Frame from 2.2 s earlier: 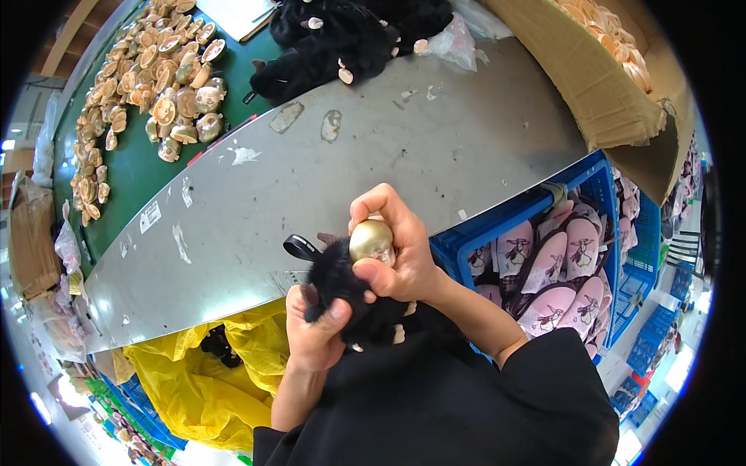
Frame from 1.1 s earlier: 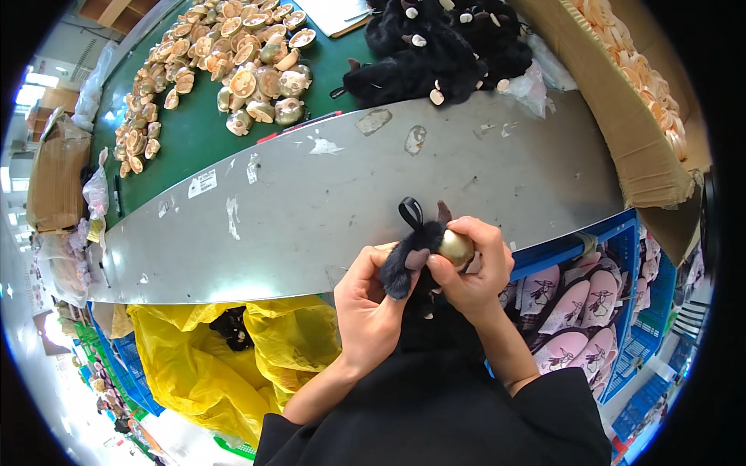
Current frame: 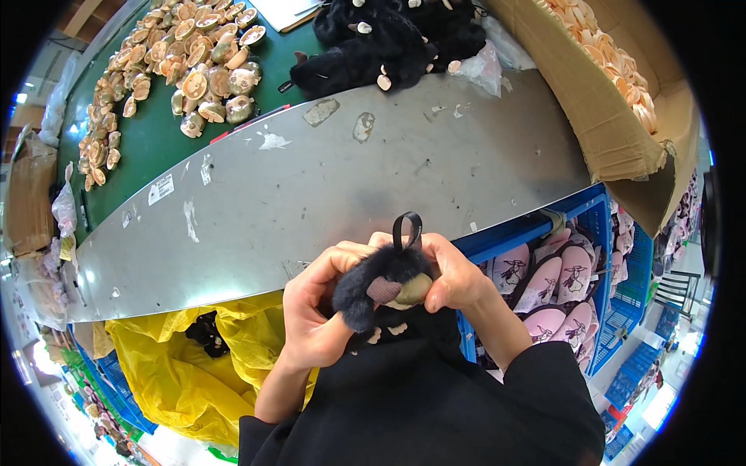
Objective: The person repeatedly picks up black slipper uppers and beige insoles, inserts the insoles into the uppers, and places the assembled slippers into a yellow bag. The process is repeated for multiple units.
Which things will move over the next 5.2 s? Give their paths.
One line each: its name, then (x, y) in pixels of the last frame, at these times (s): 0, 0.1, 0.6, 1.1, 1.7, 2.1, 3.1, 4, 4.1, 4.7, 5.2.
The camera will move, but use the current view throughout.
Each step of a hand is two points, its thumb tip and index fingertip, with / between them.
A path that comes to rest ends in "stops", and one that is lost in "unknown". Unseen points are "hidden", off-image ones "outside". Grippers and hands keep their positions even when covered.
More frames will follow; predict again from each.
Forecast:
black plush toy with ribbon loop: (379, 283) (379, 286) (373, 346) (386, 320) (351, 281) (377, 277) (385, 306) (366, 299) (355, 294) (302, 277) (273, 267)
left hand: (373, 295)/(373, 274) (374, 303)/(372, 277) (380, 358)/(353, 351) (391, 334)/(360, 310) (359, 276)/(334, 262) (360, 289)/(327, 243) (376, 288)/(384, 266) (366, 316)/(364, 263) (346, 302)/(341, 250) (292, 285)/(275, 265) (264, 281)/(255, 252)
right hand: (427, 311)/(373, 265) (409, 330)/(383, 273) (380, 367)/(398, 345) (387, 338)/(401, 324) (343, 324)/(370, 270) (391, 241)/(374, 211) (366, 250)/(341, 262) (380, 288)/(370, 305) (373, 288)/(373, 295) outside outside

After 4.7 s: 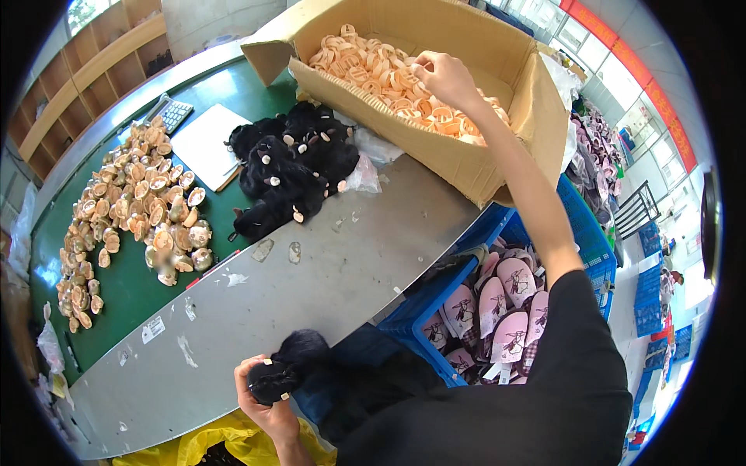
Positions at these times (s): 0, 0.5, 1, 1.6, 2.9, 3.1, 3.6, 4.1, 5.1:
black plush toy with ribbon loop: (286, 368) (262, 370) (274, 347) (284, 373) (262, 358) (266, 352) (280, 347) (275, 343) hidden
peach slotted plastic ring: hidden hidden (317, 158) (278, 358) (280, 358) (282, 355) (286, 343) hidden hidden
left hand: (281, 375)/(263, 365) (258, 382)/(245, 361) (273, 354)/(253, 341) (304, 354)/(280, 348) (255, 372)/(256, 353) (270, 365)/(270, 371) (288, 349)/(286, 354) (289, 356)/(290, 358) (204, 396)/(189, 379)
right hand: (414, 69)/(417, 70) (400, 82)/(399, 81) (307, 125)/(302, 135) (248, 322)/(268, 328) (274, 370)/(299, 353) (271, 361)/(304, 351) (286, 331)/(275, 328) (264, 300)/(264, 305) (276, 225)/(275, 229)

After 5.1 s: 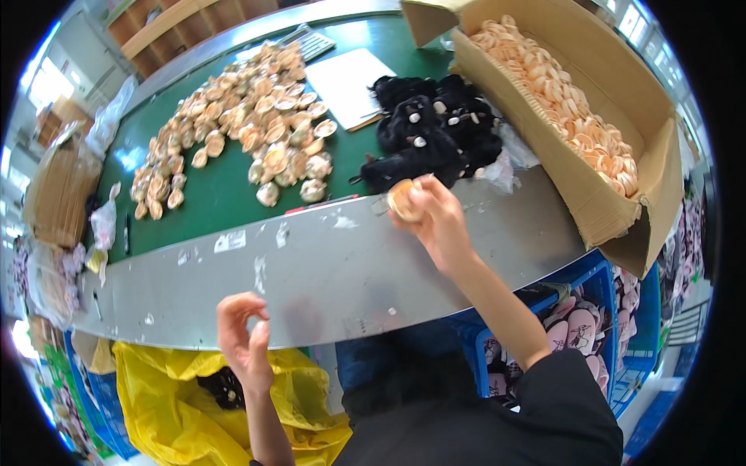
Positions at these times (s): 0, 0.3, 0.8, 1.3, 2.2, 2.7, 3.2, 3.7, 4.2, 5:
gold doll face piece: (406, 200) (500, 256) (481, 276) (482, 275) (484, 272) (457, 296) (419, 327) (422, 324) hidden hidden
black plush toy with ribbon loop: hidden hidden (441, 107) (446, 101) (441, 105) (384, 311) (362, 326) (376, 315) (392, 323) (385, 349)
left hand: (265, 327)/(257, 305) (387, 166)/(386, 157) (452, 122)/(447, 104) (452, 122)/(458, 103) (429, 121)/(433, 101) (361, 279)/(365, 256) (360, 331)/(340, 300) (347, 310)/(320, 272) (405, 350)/(395, 312) (391, 356)/(377, 305)
right hand: (415, 187)/(410, 189) (498, 245)/(490, 242) (476, 275)/(478, 264) (467, 280)/(467, 268) (486, 265)/(480, 260) (398, 327)/(394, 311) (389, 331)/(396, 313) (399, 317)/(390, 315) (405, 332)/(395, 328) (401, 316)/(405, 322)

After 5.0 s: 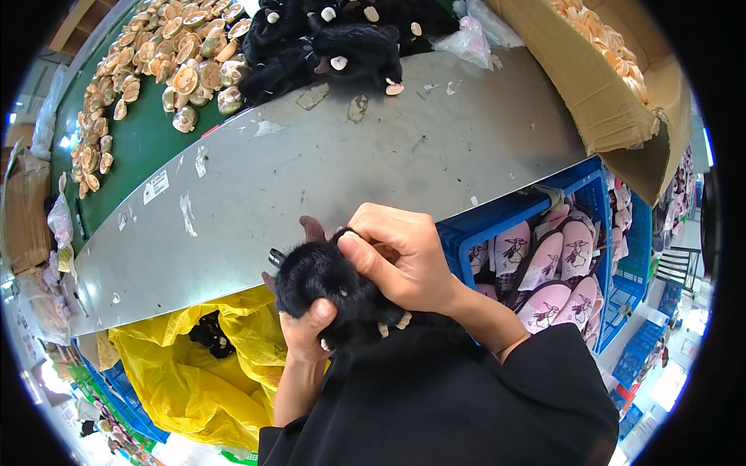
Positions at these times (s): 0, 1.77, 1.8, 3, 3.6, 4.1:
gold doll face piece: hidden (385, 255) (383, 257) (344, 255) (377, 224) (373, 241)
black plush toy with ribbon loop: (330, 291) (304, 258) (304, 258) (312, 262) (348, 270) (334, 257)
left hand: (332, 308)/(318, 228) (325, 251)/(289, 210) (326, 252)/(289, 211) (333, 264)/(333, 256) (345, 292)/(344, 238) (344, 252)/(338, 234)
right hand: (344, 244)/(354, 250) (361, 259)/(349, 233) (359, 262)/(348, 236) (324, 278)/(328, 221) (351, 243)/(356, 216) (368, 244)/(357, 216)

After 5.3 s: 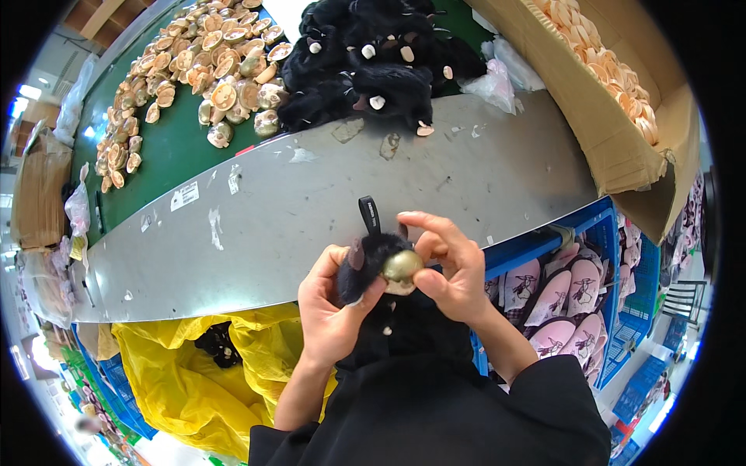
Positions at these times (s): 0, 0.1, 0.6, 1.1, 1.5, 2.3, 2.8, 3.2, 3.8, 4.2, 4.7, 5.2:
gold doll face piece: (402, 271) (406, 282) (414, 320) hidden hidden hidden hidden hidden hidden hidden hidden hidden
black plush toy with ribbon loop: (375, 277) (380, 285) (393, 305) (390, 342) (382, 352) (364, 352) (369, 351) (358, 341) (340, 310) (369, 286) (366, 302) (387, 310)
left hand: (388, 276)/(370, 266) (390, 285)/(371, 271) (391, 314)/(386, 293) (391, 367)/(372, 331) (385, 357)/(368, 339) (385, 364)/(344, 344) (373, 339)/(343, 351) (379, 342)/(328, 347) (368, 308)/(291, 291) (369, 310)/(350, 307) (371, 305)/(353, 311) (379, 320)/(388, 282)
right hand: (409, 273)/(403, 224) (419, 288)/(395, 235) (428, 342)/(390, 295) (400, 348)/(409, 336) (401, 358)/(405, 351) (367, 389)/(375, 353) (381, 387)/(394, 353) (360, 358)/(370, 333) (353, 355)/(366, 314) (374, 282)/(376, 232) (366, 325)/(345, 266) (386, 311)/(364, 295)

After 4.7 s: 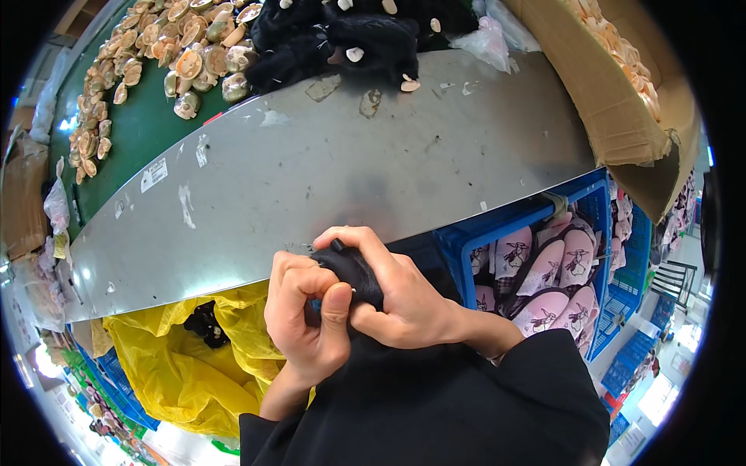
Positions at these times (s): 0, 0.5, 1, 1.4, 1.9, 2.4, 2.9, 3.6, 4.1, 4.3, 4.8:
black plush toy with ribbon loop: (350, 280) (374, 288) (349, 288) (329, 310) (326, 305) (341, 304) (335, 282) (310, 240) (308, 238) (305, 248) (289, 256)
peach slotted plastic ring: hidden hidden hidden hidden hidden hidden hidden hidden outside outside (312, 251)
left hand: (355, 283)/(335, 290) (364, 301)/(374, 257) (364, 300)/(330, 267) (328, 313)/(309, 285) (284, 292)/(297, 275) (362, 329)/(329, 271) (323, 284)/(304, 248) (300, 253)/(277, 227) (294, 251)/(278, 222) (288, 259)/(276, 225) (316, 246)/(272, 239)
right hand: (351, 305)/(324, 239) (373, 289)/(347, 271) (355, 267)/(334, 267) (336, 274)/(329, 262) (328, 317)/(310, 269) (348, 319)/(350, 278) (506, 82)/(514, 69) outside outside unknown

